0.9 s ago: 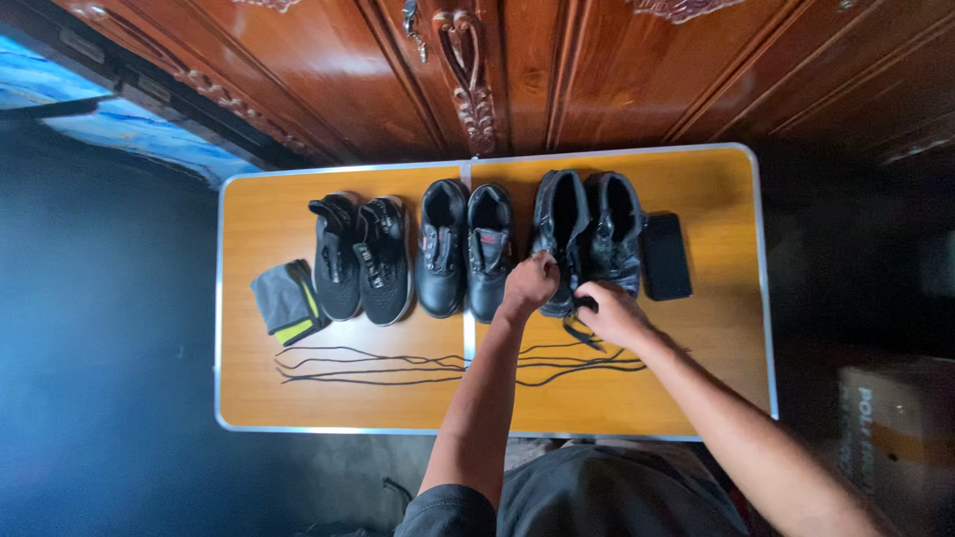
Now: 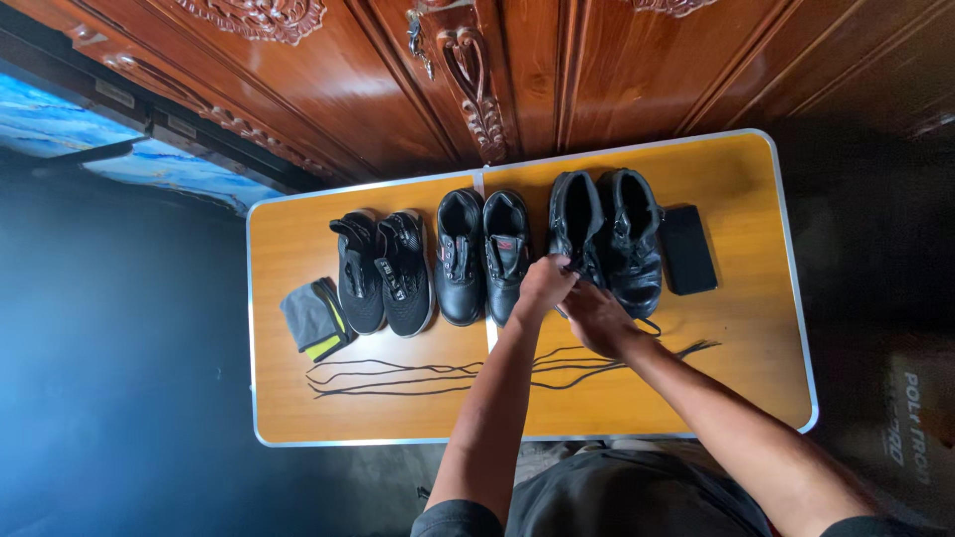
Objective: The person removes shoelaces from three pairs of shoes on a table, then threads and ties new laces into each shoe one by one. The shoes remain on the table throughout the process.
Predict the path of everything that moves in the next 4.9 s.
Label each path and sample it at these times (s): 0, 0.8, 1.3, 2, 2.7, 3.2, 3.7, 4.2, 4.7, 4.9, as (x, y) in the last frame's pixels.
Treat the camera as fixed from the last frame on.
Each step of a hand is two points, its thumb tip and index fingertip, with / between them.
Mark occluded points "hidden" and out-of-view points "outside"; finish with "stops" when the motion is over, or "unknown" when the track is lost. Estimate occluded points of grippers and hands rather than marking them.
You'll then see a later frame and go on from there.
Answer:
black shoelace: (627, 319) (620, 314) (599, 318) (606, 316) (597, 328) (597, 329) (612, 323) (598, 326) (589, 345) (586, 338)
left hand: (575, 273)/(565, 258) (542, 283)/(555, 282) (579, 321)/(582, 321) (532, 292)/(523, 275) (575, 339)/(580, 291) (577, 328)/(583, 290) (578, 330)/(585, 295) (573, 312)/(573, 303) (577, 291)/(591, 298) (575, 296)/(586, 308)
right hand: (573, 317)/(557, 297) (558, 306)/(555, 300) (585, 298)/(574, 299) (556, 317)/(558, 293) (579, 270)/(577, 258) (581, 272)/(584, 270) (586, 286)/(599, 291) (604, 348)/(622, 347) (602, 395)/(619, 390) (597, 343)/(596, 346)

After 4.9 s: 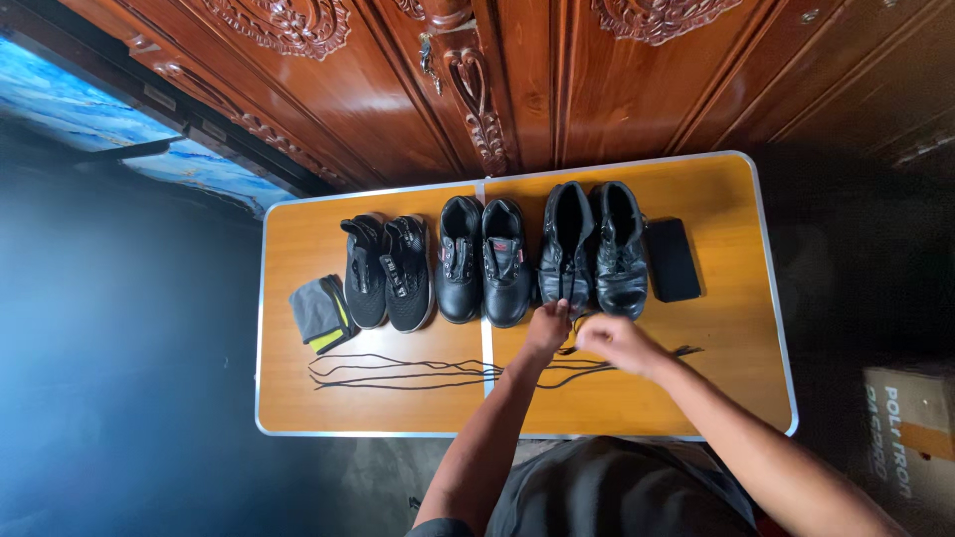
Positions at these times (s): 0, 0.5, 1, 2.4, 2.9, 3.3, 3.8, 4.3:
black shoelace: (571, 340) (600, 333) (591, 344) (604, 339) (605, 338) (605, 339) (600, 337) (577, 339)
left hand: (565, 300)/(575, 313) (603, 342)/(606, 361) (573, 291)/(577, 308) (574, 308)/(547, 277) (575, 312)/(550, 273) (573, 316)/(548, 275) (576, 313)/(564, 273) (575, 281)/(578, 293)
right hand: (579, 343)/(579, 347) (579, 301)/(574, 309) (587, 328)/(578, 337) (606, 295)/(599, 306) (602, 293)/(596, 305) (610, 291)/(605, 302) (604, 299)/(599, 312) (569, 352)/(573, 366)

